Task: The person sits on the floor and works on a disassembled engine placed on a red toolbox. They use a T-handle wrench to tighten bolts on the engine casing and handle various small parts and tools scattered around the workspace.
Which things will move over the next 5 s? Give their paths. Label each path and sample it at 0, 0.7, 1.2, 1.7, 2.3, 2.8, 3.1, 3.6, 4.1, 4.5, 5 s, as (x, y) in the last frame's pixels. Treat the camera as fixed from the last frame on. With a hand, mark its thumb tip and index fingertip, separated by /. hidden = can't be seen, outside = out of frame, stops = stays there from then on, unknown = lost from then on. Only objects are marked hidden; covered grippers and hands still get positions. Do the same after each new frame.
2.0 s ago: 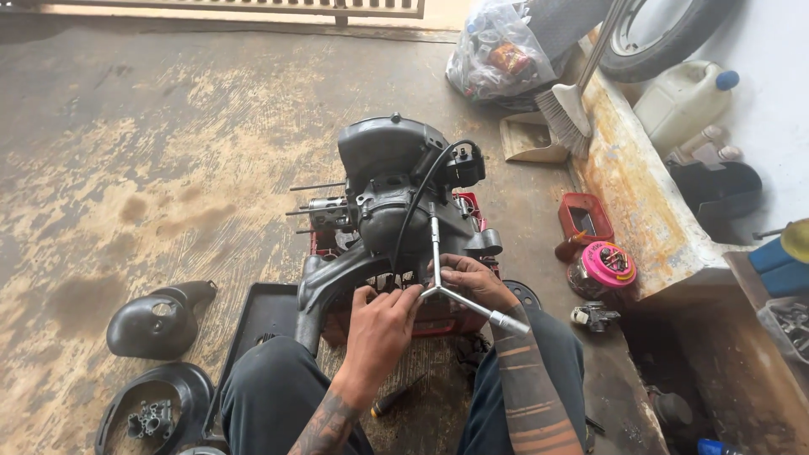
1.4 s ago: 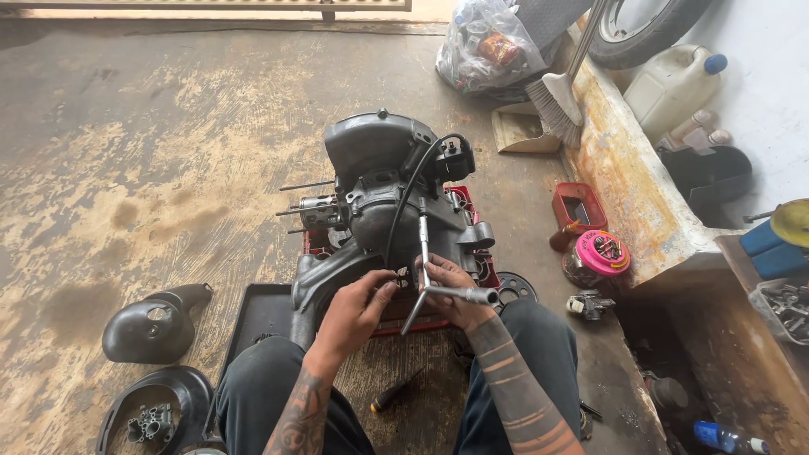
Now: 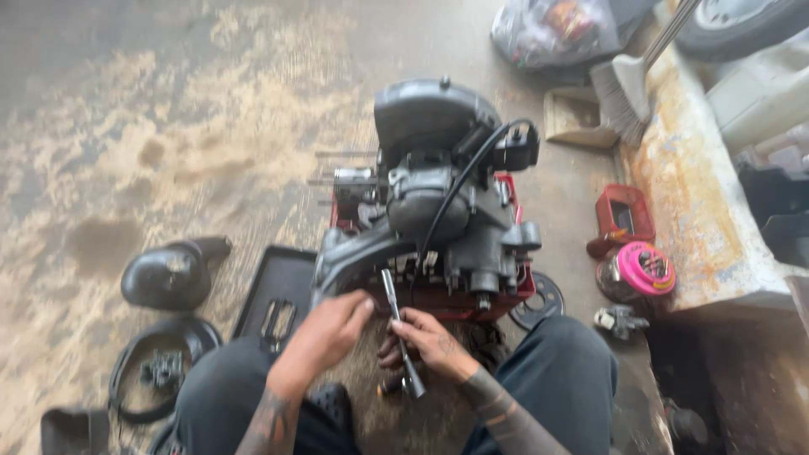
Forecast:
silver Y-shaped socket wrench: (399, 327) (386, 308) (402, 307) (400, 307) (403, 306) (400, 305) (396, 302) (397, 305) (410, 311) (405, 302) (397, 298)
left hand: (372, 303)/(366, 320) (382, 333)/(382, 332) (393, 321)/(391, 316) (392, 321)/(389, 313) (394, 322)/(392, 313) (394, 320)/(392, 313) (385, 313)/(384, 309) (405, 314)/(386, 318) (402, 303)/(406, 342) (410, 295)/(412, 311) (413, 360)/(401, 289)
right hand: (394, 324)/(390, 327) (379, 317)/(379, 320) (399, 322)/(408, 328) (398, 320)/(401, 325) (399, 319)/(405, 327) (396, 318)/(401, 324) (393, 315)/(393, 323) (400, 321)/(401, 330) (441, 302)/(419, 314) (415, 335)/(403, 321) (406, 343)/(397, 324)

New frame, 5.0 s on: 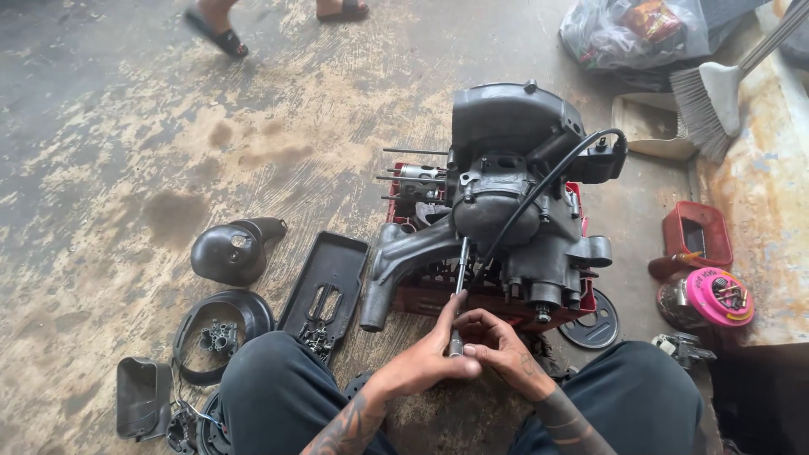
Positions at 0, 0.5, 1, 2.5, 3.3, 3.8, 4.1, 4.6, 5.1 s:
left hand: (478, 368)/(462, 292) (459, 349)/(464, 302) (434, 346)/(454, 300) (464, 309)/(458, 302) (438, 305)/(427, 271) (466, 310)/(450, 281) (457, 296)/(455, 288) (476, 315)/(463, 350) (463, 327)/(451, 294)
right hand: (462, 347)/(452, 326) (462, 320)/(451, 312) (439, 320)/(426, 330) (486, 304)/(484, 293) (480, 332)/(474, 320) (493, 320)/(474, 311) (485, 319)/(483, 310) (490, 316)/(483, 316) (474, 322)/(472, 323)

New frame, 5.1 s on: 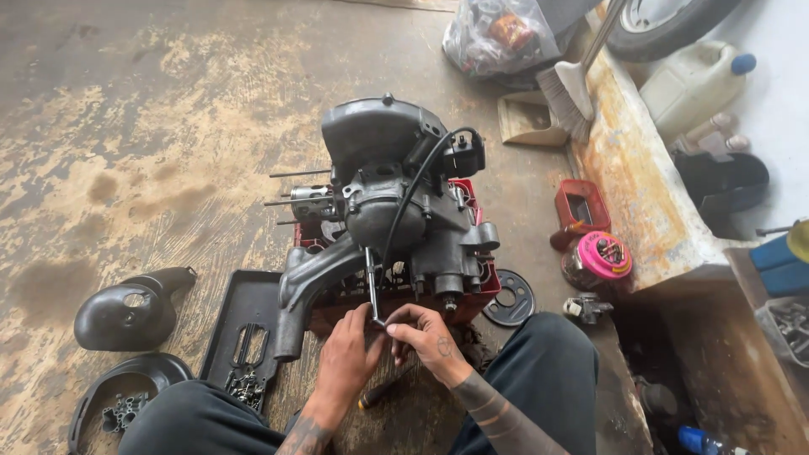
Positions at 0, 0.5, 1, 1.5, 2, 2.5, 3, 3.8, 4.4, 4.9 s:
silver Y-shaped socket wrench: (375, 316) (375, 318) (377, 315) (370, 311) (381, 307) (385, 316) (384, 314) (373, 327) (358, 300) (359, 292)
left hand: (383, 335)/(368, 306) (382, 327)/(377, 306) (390, 328)/(393, 323) (365, 332)/(380, 306) (390, 323)/(390, 312) (405, 356)/(400, 336) (382, 336)/(389, 320) (365, 342)/(374, 329) (346, 314)/(359, 298) (348, 306)/(360, 293)
right hand: (387, 327)/(386, 328) (399, 313)/(398, 305) (395, 329)/(391, 325) (401, 325)/(388, 321) (417, 307)/(406, 304) (402, 320)/(395, 320) (384, 337)/(386, 331) (385, 345)/(376, 310) (366, 318)/(360, 285) (366, 312)/(356, 283)

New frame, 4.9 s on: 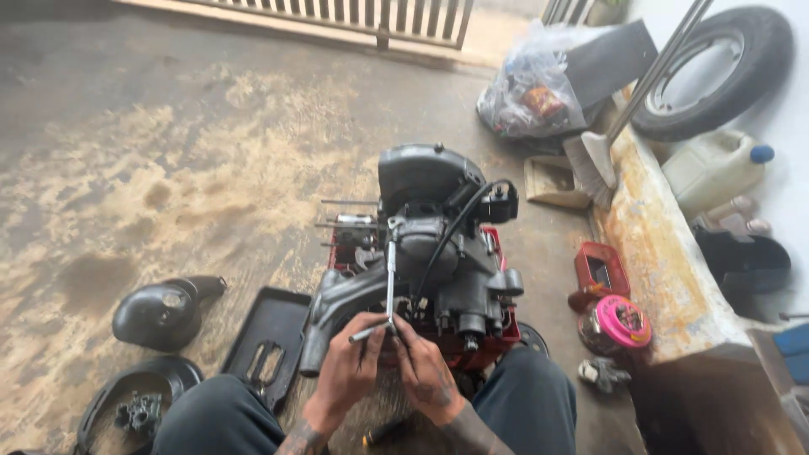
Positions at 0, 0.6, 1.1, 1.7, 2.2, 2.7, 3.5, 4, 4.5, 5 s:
silver Y-shaped socket wrench: (389, 318) (393, 320) (390, 320) (388, 321) (385, 320) (378, 322) (381, 319) (380, 319) (383, 321) (406, 322)
left hand: (379, 329)/(390, 320) (386, 333)/(394, 323) (387, 335)/(392, 324) (376, 338)/(376, 330) (368, 330)/(382, 323) (373, 335)/(372, 333) (398, 346)/(376, 332) (390, 347)/(378, 325) (399, 346)/(383, 326) (419, 343)/(411, 332)
right hand: (393, 339)/(386, 310) (398, 342)/(394, 310) (392, 344)/(387, 317) (393, 343)/(385, 327) (402, 347)/(392, 365) (404, 358)/(397, 358) (403, 353)/(402, 353) (402, 349)/(393, 353) (408, 348)/(402, 353) (449, 364)/(430, 345)

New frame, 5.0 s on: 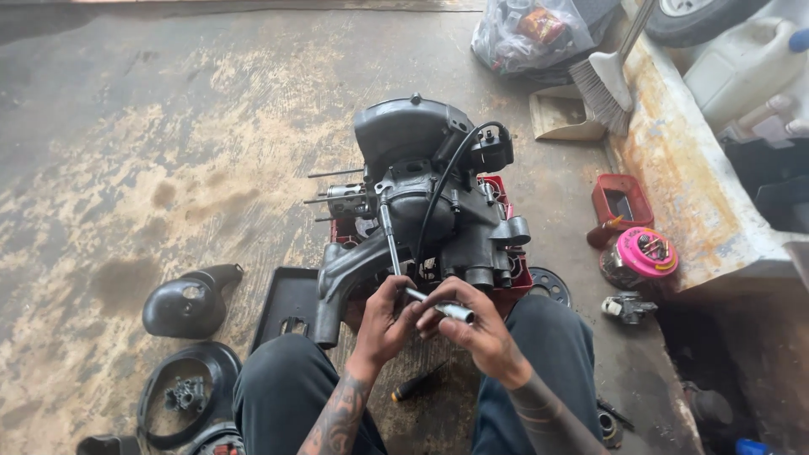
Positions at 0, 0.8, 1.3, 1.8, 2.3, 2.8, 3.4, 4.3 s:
silver Y-shaped socket wrench: (401, 284) (400, 284) (387, 272) (389, 282) stops
left hand: (419, 303)/(413, 292) (421, 302)/(417, 284) (430, 306)/(424, 269) (338, 311)/(334, 298) (382, 333)/(379, 339) (426, 313)/(442, 306) (431, 308)/(450, 302) (401, 296)/(401, 281)
right hand: (442, 323)/(424, 306) (406, 317)/(400, 326) (388, 309)/(384, 315) (407, 302)/(405, 298) (406, 302)/(411, 280) (432, 292)/(424, 277) (443, 326)/(449, 277) (437, 323)/(440, 312)

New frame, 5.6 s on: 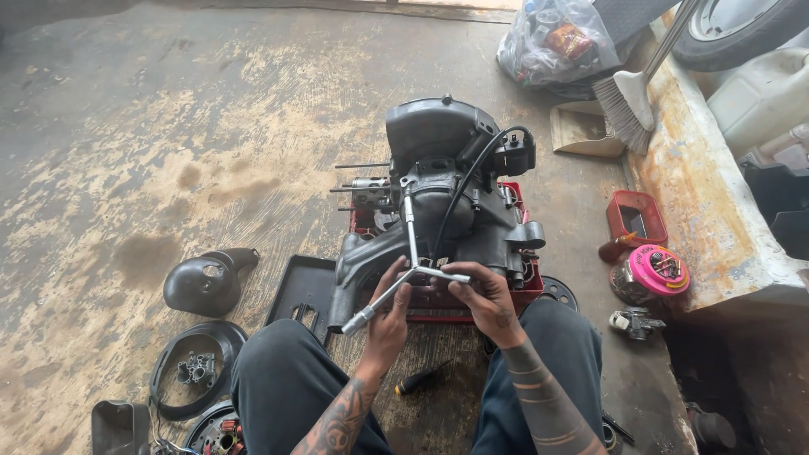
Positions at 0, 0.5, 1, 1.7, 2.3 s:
left hand: (404, 282)/(401, 256) (393, 271)/(402, 258) (407, 277)/(416, 255) (404, 271)/(403, 259) (387, 293)/(388, 275)
right hand: (448, 280)/(440, 267) (456, 271)/(448, 262) (421, 280)/(416, 265) (411, 319)/(395, 312) (454, 280)/(436, 288)

